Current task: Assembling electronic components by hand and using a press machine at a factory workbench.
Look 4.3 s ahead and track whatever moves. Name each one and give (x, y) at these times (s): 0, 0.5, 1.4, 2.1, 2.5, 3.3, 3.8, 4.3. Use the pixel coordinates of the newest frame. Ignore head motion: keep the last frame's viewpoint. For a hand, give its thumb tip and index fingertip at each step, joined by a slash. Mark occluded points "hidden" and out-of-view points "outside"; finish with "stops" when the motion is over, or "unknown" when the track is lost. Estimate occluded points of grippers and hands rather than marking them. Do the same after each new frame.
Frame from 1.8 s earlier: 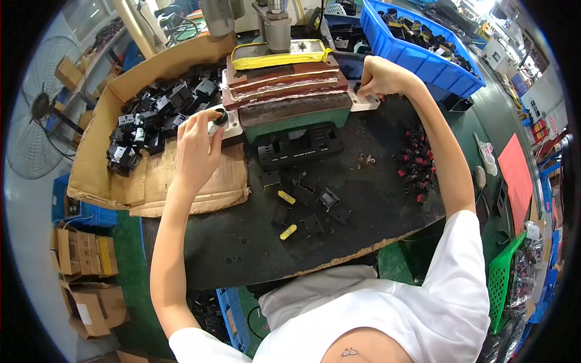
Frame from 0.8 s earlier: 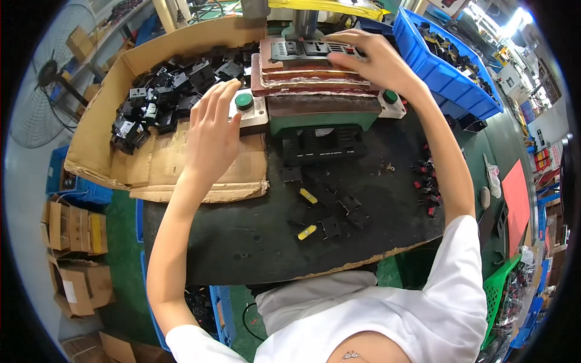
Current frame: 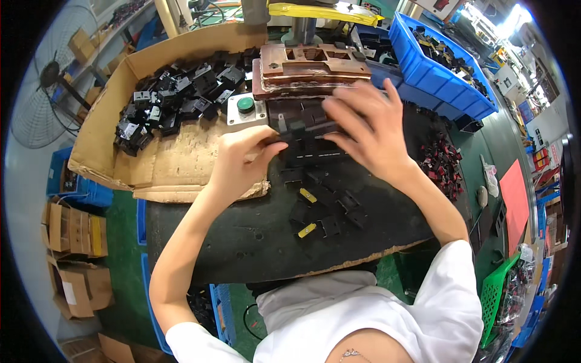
black slotted faceplate: (309, 123) (307, 130) (314, 136) (87, 327) hidden hidden hidden hidden
black slotted faceplate: (318, 151) (318, 151) (318, 151) (318, 151) (319, 147) (313, 141) (309, 57) (308, 56)
square black power socket: hidden hidden hidden hidden hidden (194, 99) (202, 102) (217, 95)
left hand: (279, 146)/(276, 138) (256, 145)/(258, 136) (211, 136)/(272, 151) (43, 274)/(23, 184) (186, 109)/(182, 94) (185, 103)/(191, 90) (202, 104)/(207, 89) (219, 108)/(210, 78)
right hand: (336, 137)/(330, 101) (358, 134)/(359, 120) (368, 122)/(369, 132) (355, 129)/(349, 143) (349, 138)/(346, 141) (340, 139)/(337, 131) (324, 64)/(323, 57) (412, 103)/(414, 102)

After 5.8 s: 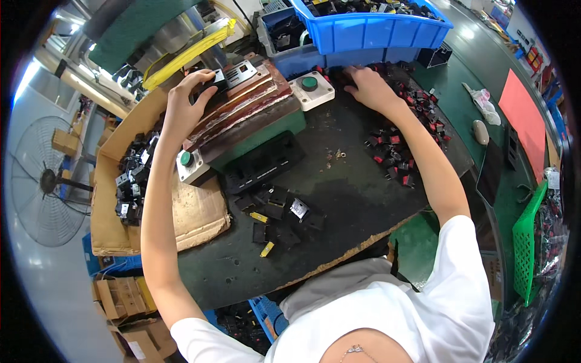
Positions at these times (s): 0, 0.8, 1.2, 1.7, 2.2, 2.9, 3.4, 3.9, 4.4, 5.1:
small black rectangular module: (299, 209) (299, 209) (299, 209) (296, 211) (189, 101) (196, 97) stops
red rocker switch: hidden hidden hidden (354, 71) (340, 74) (330, 84) (318, 94) (254, 56) (253, 58) (250, 64)
left hand: (214, 87)/(209, 76) (215, 92)/(212, 73) (291, 197)/(288, 183) (304, 222)/(298, 199) (190, 109)/(181, 101) (196, 100)/(189, 93) (191, 155)/(187, 142) (198, 179)/(187, 158) stops
right hand: (347, 89)/(345, 71) (356, 91)/(352, 81) (358, 85)/(362, 77) (354, 77)/(353, 58) (340, 83)/(338, 62) (334, 90)/(330, 71) (323, 101)/(321, 92) (261, 59)/(263, 53) (258, 57)/(259, 53) (323, 82)/(329, 81)

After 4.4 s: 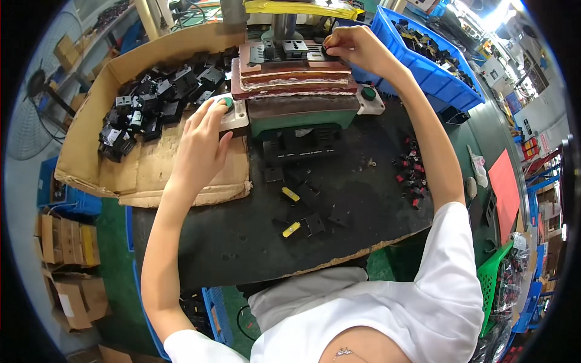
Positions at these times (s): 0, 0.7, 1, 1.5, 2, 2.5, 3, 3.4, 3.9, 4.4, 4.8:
black slotted faceplate: (293, 54) (293, 54) (293, 54) (293, 54) (293, 54) (293, 54) (293, 54) (293, 54) (289, 55) (277, 115) (293, 130)
square black power socket: (294, 48) (294, 48) (294, 48) (294, 48) (294, 48) (294, 48) (294, 48) (294, 48) (287, 52) (273, 113) (293, 122)
small black rectangular module: (270, 50) (270, 50) (270, 50) (270, 50) (270, 50) (270, 50) (270, 50) (270, 50) (268, 53) (248, 119) (257, 130)
red rocker switch: (326, 47) (326, 50) (326, 50) (326, 50) (326, 50) (326, 50) (326, 50) (326, 50) (330, 72) (333, 96) (336, 116)
left hand: (223, 133)/(223, 105) (224, 133)/(222, 107) (224, 133)/(222, 106) (216, 120)/(210, 89) (223, 129)/(221, 101) (226, 129)/(223, 101) (204, 107)/(187, 78) (210, 111)/(196, 81) (216, 115)/(205, 86) (240, 134)/(241, 123) (245, 146)/(244, 134)
right hand: (331, 49)/(334, 46) (371, 98)/(375, 99) (371, 98)/(374, 100) (372, 99)/(375, 101) (371, 99)/(375, 101) (371, 98)/(376, 101) (372, 98)/(377, 101) (362, 89)/(371, 93) (292, 64)/(285, 41) (297, 127)/(275, 96) (340, 129)/(340, 114)

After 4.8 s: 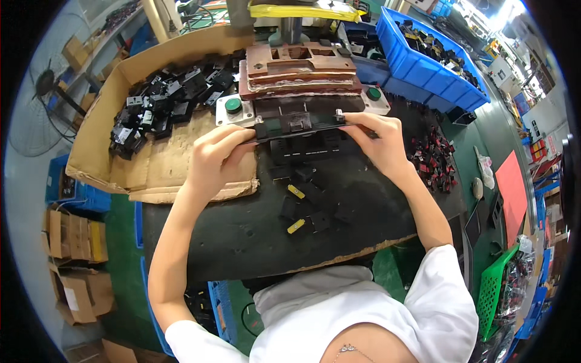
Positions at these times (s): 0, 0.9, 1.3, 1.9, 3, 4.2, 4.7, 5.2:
black slotted faceplate: (298, 130) (293, 137) (292, 131) (235, 155) hidden hidden hidden hidden
black slotted faceplate: (309, 148) (309, 148) (309, 148) (309, 148) (310, 139) (332, 53) stops
square black power socket: (297, 122) (291, 133) (292, 126) (232, 155) hidden hidden hidden hidden
red rocker switch: (340, 116) (330, 128) (330, 128) (282, 135) hidden hidden hidden hidden
square black power socket: hidden hidden hidden hidden (196, 84) (219, 60) (283, 49) (293, 51)
left hand: (251, 145)/(250, 133) (244, 135)/(246, 142) (231, 123)/(243, 140) (252, 174)/(262, 170) (178, 98)/(204, 76) (219, 66)/(223, 44) (282, 59)/(286, 36) (291, 56)/(295, 39)
right hand: (344, 129)/(343, 113) (343, 131)/(345, 149) (342, 124)/(343, 140) (320, 181)/(309, 181) (339, 131)/(334, 126) (424, 110)/(424, 107) (420, 126)/(422, 121) (419, 102)/(414, 97)

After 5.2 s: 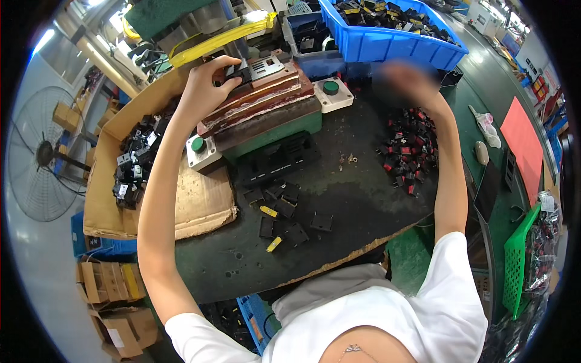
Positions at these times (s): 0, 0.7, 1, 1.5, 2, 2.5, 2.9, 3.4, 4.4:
small black rectangular module: hidden hidden hidden (277, 192) (208, 92) (215, 84) stops
red rocker switch: hidden (370, 75) (360, 82) (347, 91) (344, 96) (343, 98) (344, 99) (341, 105) (278, 56)
left hand: (238, 77)/(237, 59) (251, 87)/(244, 64) (300, 203)/(308, 183) (273, 200)/(287, 182) (194, 86)/(205, 78) (210, 67)/(210, 71) (215, 68)/(211, 72) (187, 97)/(185, 99) (215, 165)/(202, 145)
right hand: (391, 77)/(385, 73) (378, 68)/(361, 66) (364, 80)/(349, 72) (354, 90)/(340, 81) (351, 99)/(336, 85) (351, 99)/(336, 87) (351, 99)/(336, 88) (349, 105)/(334, 91) (282, 58)/(285, 51)

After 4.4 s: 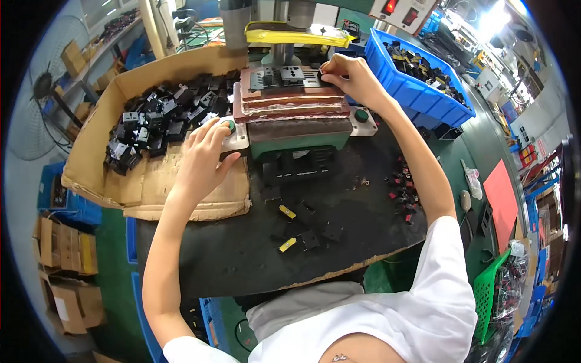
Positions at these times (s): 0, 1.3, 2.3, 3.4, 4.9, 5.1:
black slotted faceplate: (290, 78) hidden (283, 79) (291, 160) (300, 158) (298, 157)
square black power socket: (291, 74) hidden (284, 78) (295, 151) (304, 153) (302, 154)
small black rectangular module: (268, 77) hidden (267, 78) (275, 162) (273, 154) (270, 153)
red rocker switch: (322, 74) hidden hidden hidden (342, 150) (339, 150)
left hand: (233, 154)/(227, 129) (234, 151)/(227, 128) (217, 133)/(202, 106) (273, 174)/(266, 174) (261, 170)/(274, 190) (261, 168)/(275, 188)
right hand: (325, 76)/(330, 72) (361, 120)/(365, 121) (283, 88)/(278, 71) (295, 175)/(298, 162) (339, 140)/(350, 157) (337, 141)/(341, 155)

